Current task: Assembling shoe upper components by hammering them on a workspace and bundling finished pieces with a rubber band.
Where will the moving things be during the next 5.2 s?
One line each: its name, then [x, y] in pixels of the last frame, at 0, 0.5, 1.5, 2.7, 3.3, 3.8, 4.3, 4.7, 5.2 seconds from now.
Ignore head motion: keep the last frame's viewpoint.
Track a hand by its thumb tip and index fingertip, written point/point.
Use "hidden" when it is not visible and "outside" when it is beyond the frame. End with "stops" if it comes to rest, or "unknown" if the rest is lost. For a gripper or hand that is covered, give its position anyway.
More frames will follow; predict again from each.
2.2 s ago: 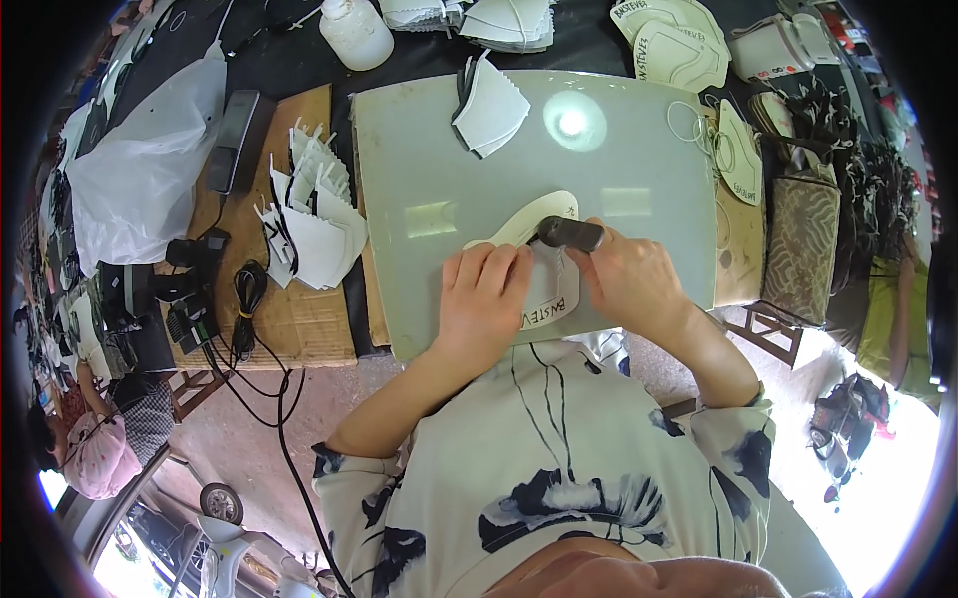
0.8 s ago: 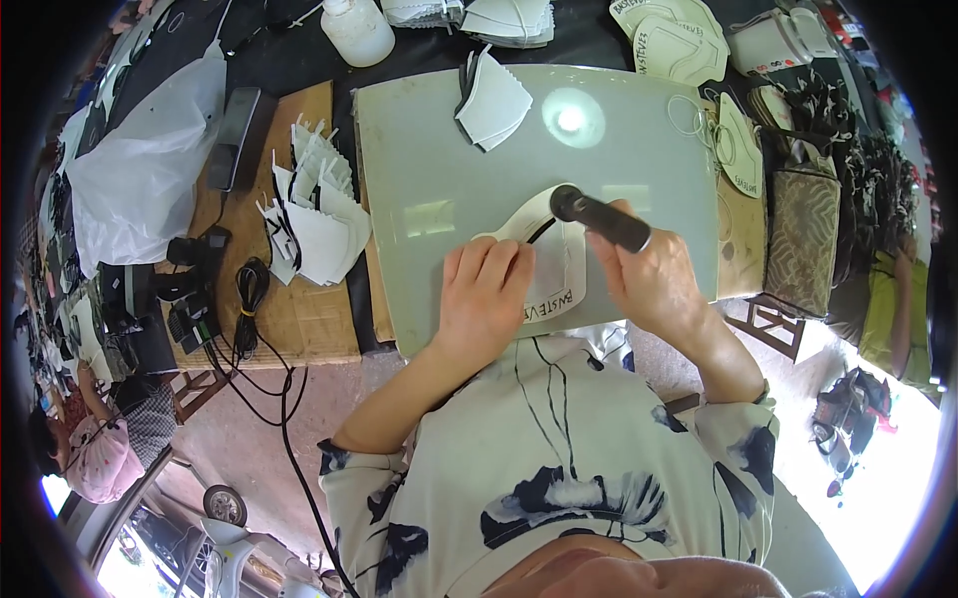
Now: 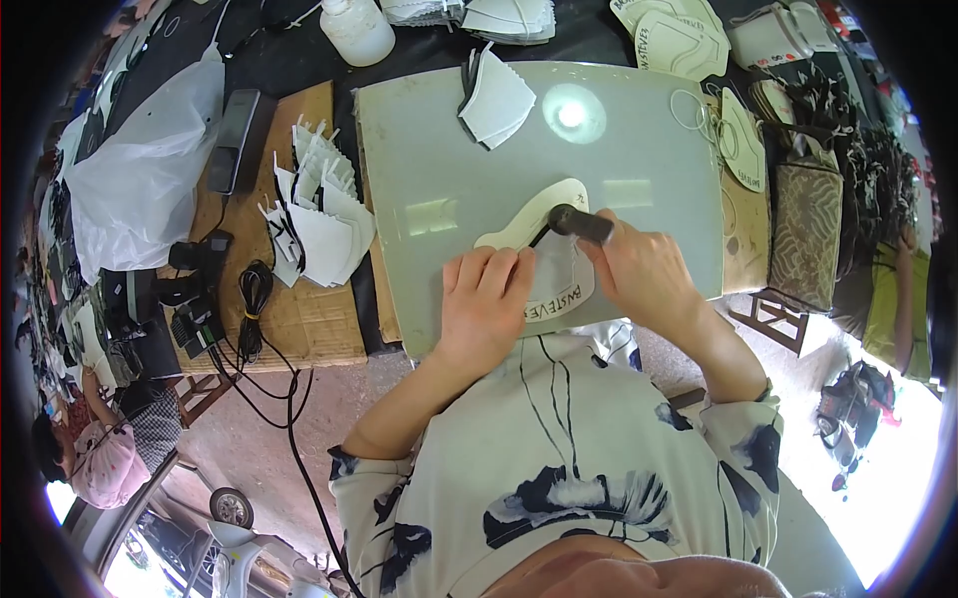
hammer with wooden handle: [603, 236] [591, 251] [574, 268] [558, 278] [547, 277] [591, 241] [594, 229] [551, 271] [621, 194]
white shoe piece with black trim: [549, 265] [541, 270] [536, 283] [520, 272] [519, 273] [525, 272] [327, 253] stops
left hand: [514, 287]/[528, 255] [508, 284]/[519, 255] [517, 296]/[513, 271] [500, 300]/[490, 282] [496, 303]/[483, 288] [493, 299]/[487, 270] [493, 296]/[488, 270] [490, 290]/[468, 250] [470, 274]/[456, 250]
right hand: [588, 247]/[594, 232] [580, 258]/[587, 246] [566, 266]/[585, 255] [542, 278]/[555, 267] [528, 281]/[550, 268] [564, 247]/[579, 234] [572, 226]/[593, 219] [541, 273]/[555, 260] [580, 211]/[596, 195]

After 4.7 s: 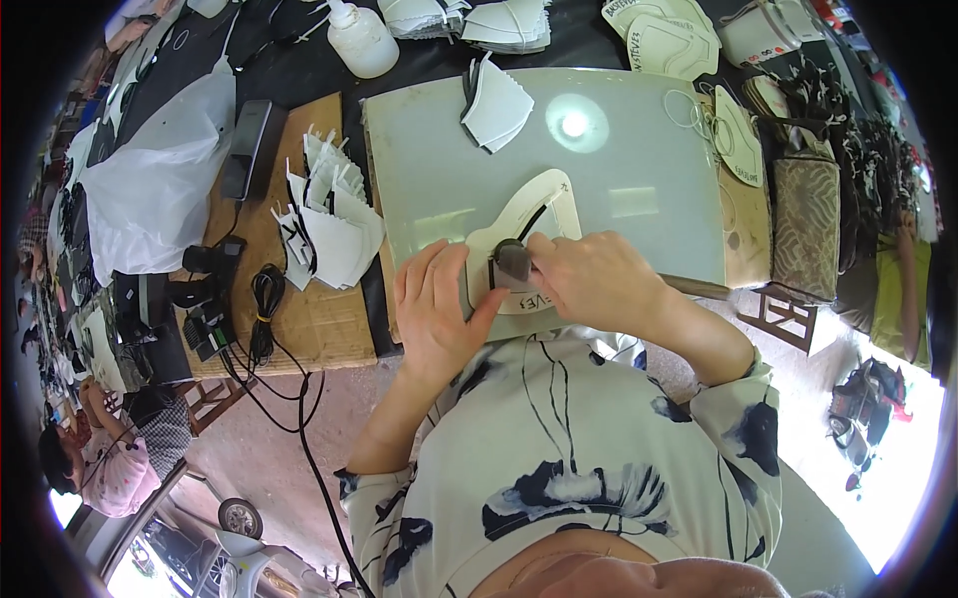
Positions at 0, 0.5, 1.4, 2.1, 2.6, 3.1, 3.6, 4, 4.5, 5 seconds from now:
hammer with wooden handle: [551, 269] [613, 190] [586, 224] [623, 240] [637, 240] [607, 236] [608, 249] [611, 257] [614, 257] [595, 249]
cream lettered template: [536, 244] [536, 244] [519, 243] [536, 265] stops
white shoe piece with black trim: [497, 105] [497, 105] [497, 105] [497, 105] [500, 97] [525, 212] [479, 211] [525, 248] stops
left hand: [494, 291]/[470, 252] [474, 276]/[459, 252] [543, 283]/[553, 270] [486, 120]/[459, 90] [506, 65]/[491, 55] [531, 195]/[521, 155] [481, 214]/[476, 191] [525, 261]/[515, 222] [524, 258]/[515, 217] [514, 263]/[503, 223]
right hand: [542, 271]/[554, 258] [576, 208]/[590, 192] [568, 235]/[586, 229] [589, 216]/[589, 229] [596, 200]/[596, 212] [558, 230]/[578, 205] [568, 231]/[587, 224] [571, 231]/[584, 228] [574, 231]/[588, 231] [562, 260]/[573, 216]

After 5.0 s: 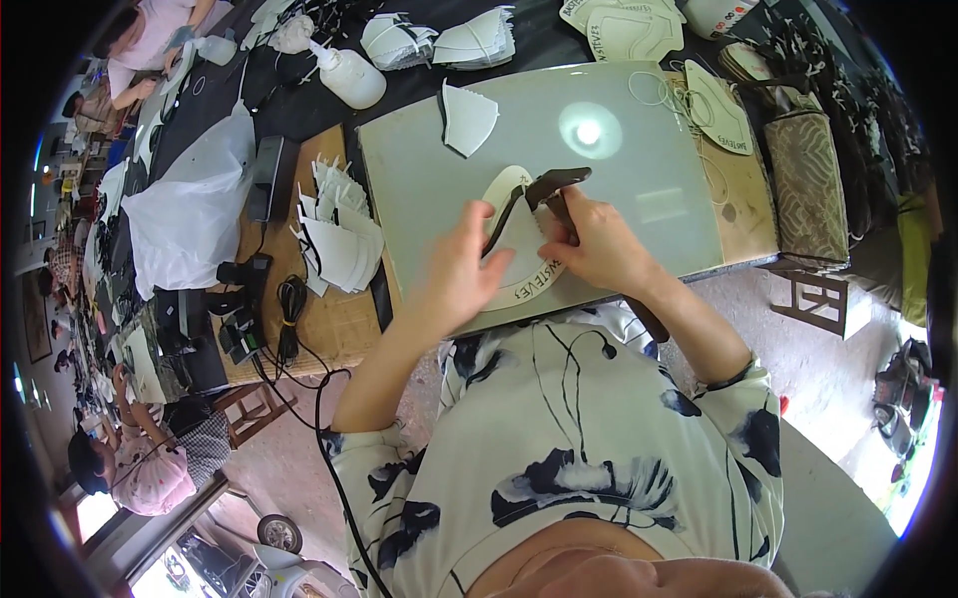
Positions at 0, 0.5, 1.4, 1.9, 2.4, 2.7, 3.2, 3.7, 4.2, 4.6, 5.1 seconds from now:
hammer with wooden handle: [581, 236] [578, 238] [591, 237] [590, 235] [589, 238] [591, 237] [603, 201] [587, 224] [620, 168] [575, 259] [563, 274]
cream lettered template: [518, 248] [518, 248] [522, 259] [516, 273] [517, 280] [520, 280] [533, 244] stops
white shoe piece with black trim: [513, 239] [512, 246] [518, 258] [516, 276] [518, 282] [522, 282] [529, 239] [528, 246] [516, 249] [517, 245] [518, 241]
left hand: [502, 256]/[488, 220] [485, 268]/[476, 236] [516, 253]/[513, 221] [523, 263]/[529, 246] [530, 263]/[530, 250] [531, 254]/[525, 214] [506, 279]/[537, 263] [506, 231]/[504, 221] [464, 242]/[461, 234] [483, 255]/[476, 253] [487, 256]/[484, 250]
right hand: [550, 250]/[556, 207] [551, 252]/[560, 214] [564, 248]/[567, 203] [561, 248]/[569, 203] [562, 246]/[570, 203] [561, 246]/[571, 206] [579, 214]/[595, 207] [576, 233]/[591, 222] [609, 178]/[620, 166] [563, 264]/[577, 250] [550, 279]/[570, 263]

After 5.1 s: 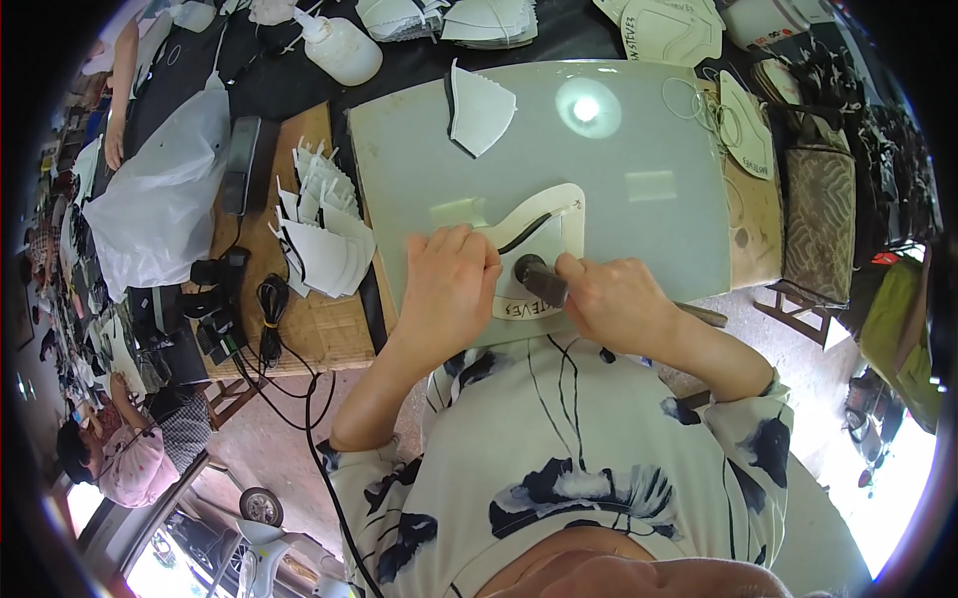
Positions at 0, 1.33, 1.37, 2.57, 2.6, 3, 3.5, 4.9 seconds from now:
hammer with wooden handle: [572, 292] [570, 291] [571, 291] [575, 263] [569, 264] [562, 271] [563, 269] [602, 226]
left hand: [491, 265]/[490, 260] [497, 254]/[486, 239] [499, 253]/[487, 236] [498, 260]/[483, 240] [498, 260]/[484, 239] [494, 263]/[480, 239] [468, 264]/[457, 254] [504, 229]/[506, 222]
right hand: [558, 296]/[581, 281] [555, 296]/[580, 281] [556, 296]/[580, 281] [564, 265]/[585, 253] [560, 268]/[584, 257] [561, 276]/[574, 262] [554, 276]/[574, 264] [582, 235]/[611, 232]

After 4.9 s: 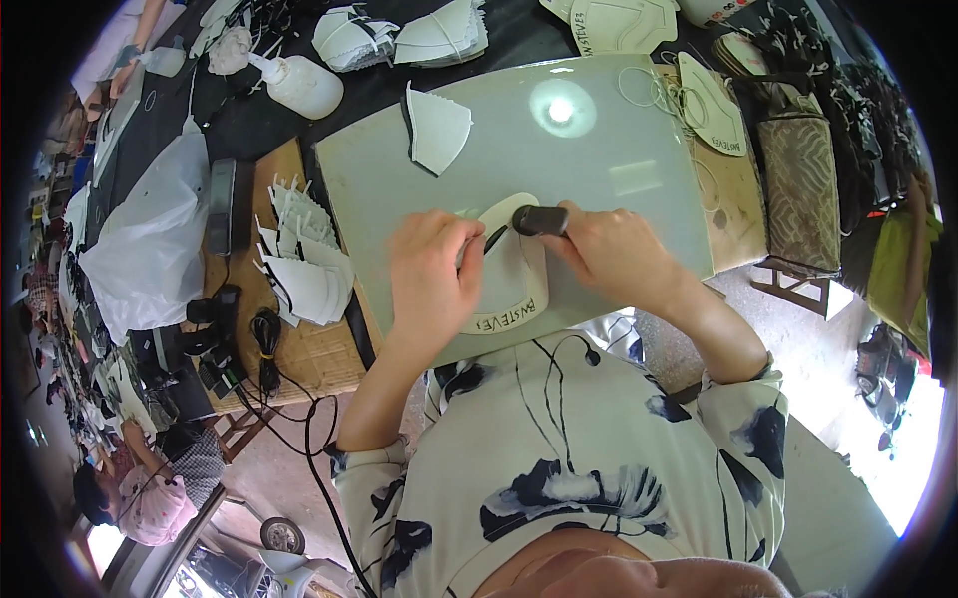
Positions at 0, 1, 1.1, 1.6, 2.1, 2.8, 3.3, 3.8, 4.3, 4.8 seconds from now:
hammer with wooden handle: [569, 227] [567, 225] [567, 228] [566, 233] [568, 235] [556, 245] [559, 243] [549, 249] [554, 245] [542, 253]
white shoe piece with black trim: [501, 272] [519, 276] stops
left hand: [471, 243]/[472, 236] [490, 265]/[509, 244] [491, 264]/[509, 242] [499, 266]/[505, 243] [485, 270]/[496, 247] [486, 283]/[492, 256] [491, 287]/[497, 263] stops
right hand: [550, 238]/[579, 232] [550, 240]/[579, 233] [546, 240]/[576, 232] [546, 235]/[572, 223] [537, 244]/[564, 230] [536, 250]/[566, 236] [535, 255]/[563, 242] [529, 257]/[555, 242] [539, 252]/[566, 238] [528, 254]/[555, 240]

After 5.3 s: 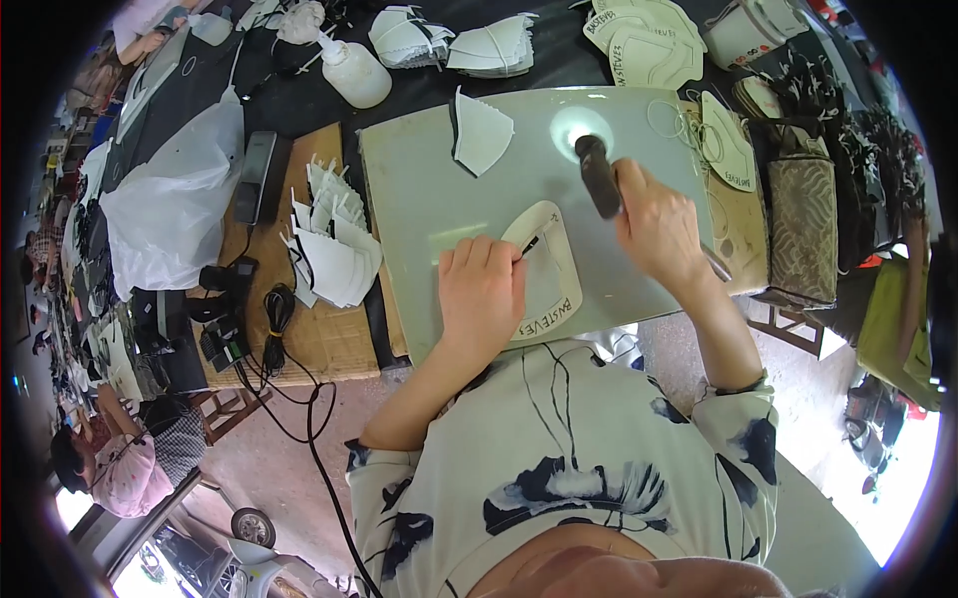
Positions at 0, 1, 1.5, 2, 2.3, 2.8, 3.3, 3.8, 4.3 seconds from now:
hammer with wooden handle: [617, 197] [660, 208] stops
white shoe piece with black trim: [537, 280] [515, 240] [514, 241] [514, 209] [514, 209] [514, 209] [514, 209] [511, 183] [499, 163]
plastic glue bottle: [356, 73] [356, 73] [356, 73] [358, 74] [366, 38] [624, 158] [716, 180] [722, 166] [750, 148]
lumpy ball-shaped bottle cap: [301, 22] [301, 22] [301, 22] [311, 28] [206, 74] [465, 117] [404, 146] [373, 162] [373, 162]
left hand: [517, 267]/[513, 262] [497, 221]/[498, 207] [507, 194]/[502, 209] [372, 60]/[316, 46] [396, 42]/[336, 18] [508, 164]/[439, 63] [416, 161]/[399, 134] [499, 175]/[487, 174] [497, 150]/[483, 130]
right hand: [602, 205]/[618, 197] [529, 229]/[538, 229] [525, 218]/[528, 227] [542, 199]/[554, 149] [626, 145]/[596, 114] [677, 169]/[645, 125] [752, 210]/[779, 162] [762, 190]/[748, 140] [789, 162]/[798, 119]

